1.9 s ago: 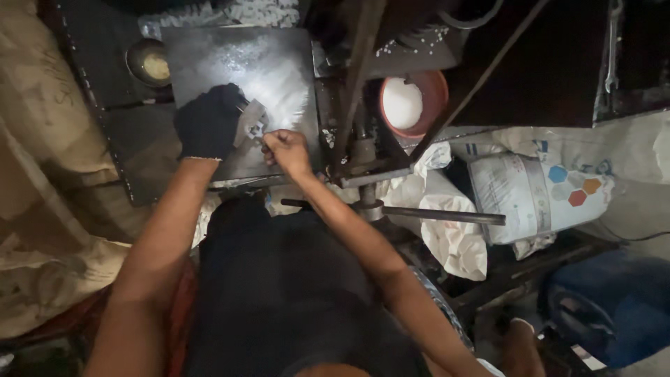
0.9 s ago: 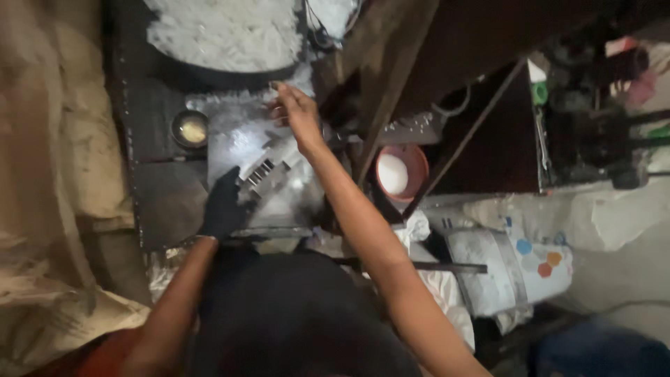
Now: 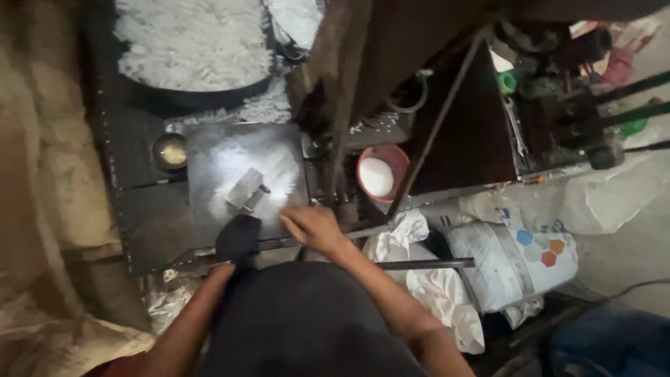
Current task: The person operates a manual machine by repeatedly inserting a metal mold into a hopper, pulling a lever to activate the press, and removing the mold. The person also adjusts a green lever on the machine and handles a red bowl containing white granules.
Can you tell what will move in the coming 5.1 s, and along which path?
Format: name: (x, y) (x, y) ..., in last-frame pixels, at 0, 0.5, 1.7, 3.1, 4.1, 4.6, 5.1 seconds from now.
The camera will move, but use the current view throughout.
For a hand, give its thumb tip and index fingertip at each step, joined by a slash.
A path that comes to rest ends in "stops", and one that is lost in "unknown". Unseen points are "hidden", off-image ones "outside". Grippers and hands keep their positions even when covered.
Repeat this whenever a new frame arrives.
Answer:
metal mold block with pins: (247, 190) (247, 190) (243, 189) hidden (310, 155) stops
flat metal mold plate: (310, 145) hidden (255, 199) hidden hidden hidden hidden
steel T-bar clamp handle: (354, 266) (354, 266) (354, 266) (354, 266) (329, 268) (347, 263) (349, 270)
left hand: (261, 218)/(253, 216) (309, 150)/(304, 146) (245, 208)/(232, 185) (320, 140)/(309, 122) (266, 233)/(270, 224) (270, 279)/(275, 273) (293, 258)/(293, 246)
right hand: (284, 219)/(283, 213) (355, 195)/(358, 195) (253, 199)/(267, 183) (354, 192)/(356, 189) (342, 257)/(342, 259) (469, 254)/(449, 243) (449, 220)/(434, 239)

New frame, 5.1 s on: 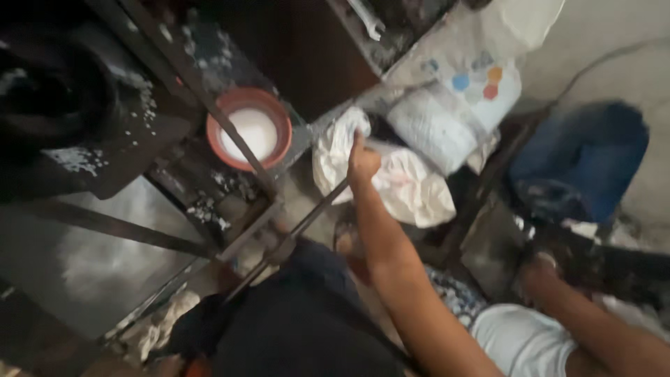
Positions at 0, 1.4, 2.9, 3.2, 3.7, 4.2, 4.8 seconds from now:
steel T-bar clamp handle: (285, 246) (294, 252) (294, 252) (294, 252) (292, 246) (300, 237) (280, 264)
left hand: (221, 272)/(219, 258) (208, 210)/(225, 221) (213, 218)/(218, 213) (220, 233)/(205, 214) (240, 312)/(232, 314) (238, 307)/(237, 303) (239, 281)/(240, 279)
right hand: (357, 132)/(357, 158) outside outside outside outside (364, 134)/(360, 141) (296, 291)/(296, 288)

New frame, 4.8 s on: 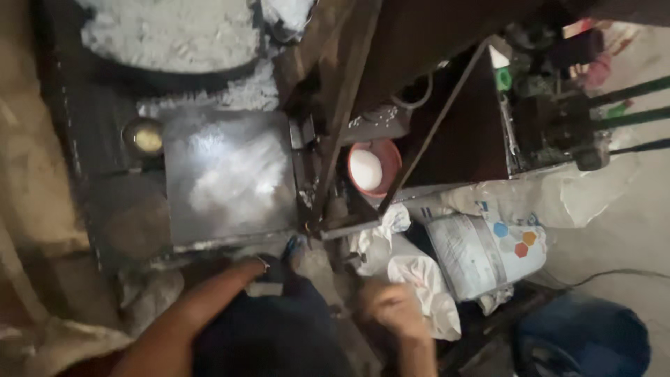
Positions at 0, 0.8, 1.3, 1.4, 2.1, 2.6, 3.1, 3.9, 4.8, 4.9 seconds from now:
metal mold block with pins: (301, 131) hidden hidden hidden (243, 173) (240, 177) (234, 175) (236, 184) (235, 179) (235, 179)
flat metal mold plate: hidden hidden hidden hidden hidden hidden hidden (247, 194) (275, 179) (292, 164)
steel T-bar clamp handle: (330, 285) (343, 259) stops
left hand: (277, 278)/(276, 277) (249, 208)/(253, 201) (311, 143)/(304, 125) (309, 144)/(301, 126) (256, 191)/(227, 169) (244, 195)/(222, 170) (239, 194)/(216, 167) (197, 211)/(201, 204) (277, 191)/(276, 170) (294, 179)/(286, 157)
right hand: (371, 314)/(371, 312) (320, 202)/(313, 213) (350, 140)/(344, 139) (348, 142)/(343, 140) (335, 144)/(335, 144) (327, 143)/(332, 143) (381, 147)/(381, 142) (238, 215)/(266, 173) (322, 210)/(321, 206) (345, 199)/(346, 195)

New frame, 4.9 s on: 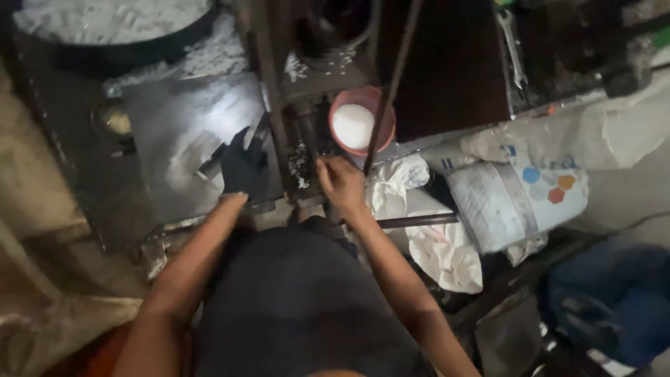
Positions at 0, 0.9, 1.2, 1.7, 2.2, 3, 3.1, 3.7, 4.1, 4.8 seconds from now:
metal mold block with pins: (204, 155) (199, 151) (196, 157) (206, 151) (217, 158) (242, 151) (239, 157) (206, 162) (205, 159) (201, 165)
flat metal mold plate: (252, 133) (255, 105) (256, 96) stops
white molded plastic piece: hidden hidden hidden hidden hidden hidden hidden (216, 167) (220, 167) (238, 160)
left hand: (263, 149)/(250, 126) (217, 166)/(193, 132) (203, 196)/(179, 146) (221, 176)/(198, 133) (209, 171)/(218, 125) (246, 167)/(243, 132) (241, 172)/(241, 140) (184, 143)/(187, 135) (183, 144)/(181, 135) (179, 189)/(162, 168)
right hand: (319, 163)/(321, 159) (308, 104)/(312, 96) (332, 125)/(343, 111) (314, 154)/(317, 153) (315, 157)/(319, 155) (316, 159)/(318, 157) (316, 161)/(318, 156) (216, 168)/(218, 173) (230, 170)/(230, 170) (250, 155)/(246, 157)

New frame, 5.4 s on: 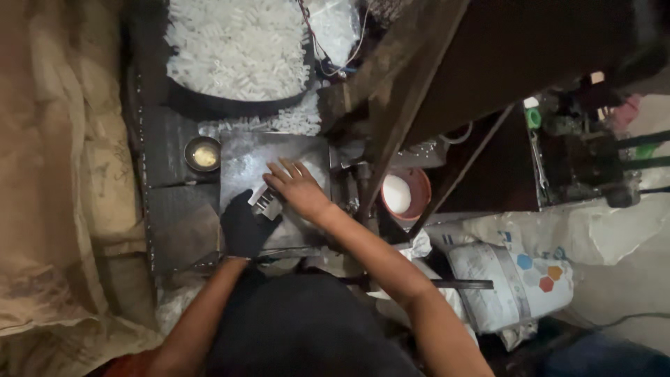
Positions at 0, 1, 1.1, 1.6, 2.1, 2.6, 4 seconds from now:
metal mold block with pins: (266, 202) (272, 199) (272, 199) (272, 199) (269, 197) (290, 182) (340, 153)
flat metal mold plate: hidden hidden hidden (302, 208) (281, 207) (297, 189) hidden
left hand: (279, 219)/(250, 192) (336, 170)/(333, 157) (338, 172)/(333, 162) (296, 226)/(287, 214) (263, 205)/(253, 189) (291, 205)/(278, 173) (337, 171)/(337, 166)
right hand: (284, 191)/(266, 175) (385, 218)/(386, 221) (383, 219)/(385, 220) (332, 240)/(330, 226) (275, 209)/(290, 191) (368, 225)/(368, 220) (385, 213)/(386, 215)

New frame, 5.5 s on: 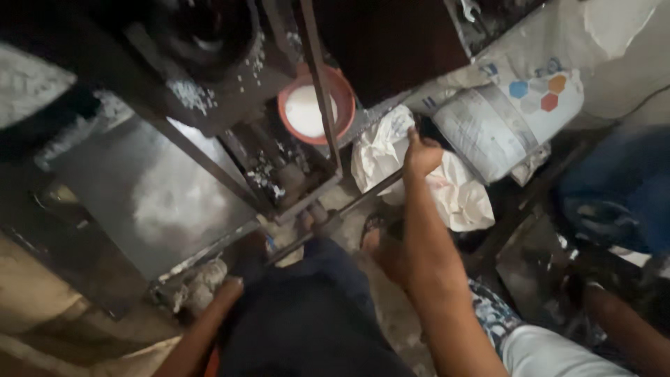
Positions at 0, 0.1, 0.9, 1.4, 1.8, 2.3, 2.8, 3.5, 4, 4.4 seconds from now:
steel T-bar clamp handle: (325, 224) (327, 229) (340, 232) stops
left hand: (282, 271)/(271, 261) (281, 274)/(270, 268) (275, 184)/(282, 185) (273, 188)/(283, 193) (277, 188)/(284, 186) (279, 187)/(285, 188) (278, 187)/(285, 187) (273, 187)/(280, 187) (287, 221)/(274, 215) (284, 276)/(268, 263)
right hand: (411, 129)/(425, 141) (409, 134)/(425, 142) outside outside outside outside outside outside outside (597, 33)/(589, 13)

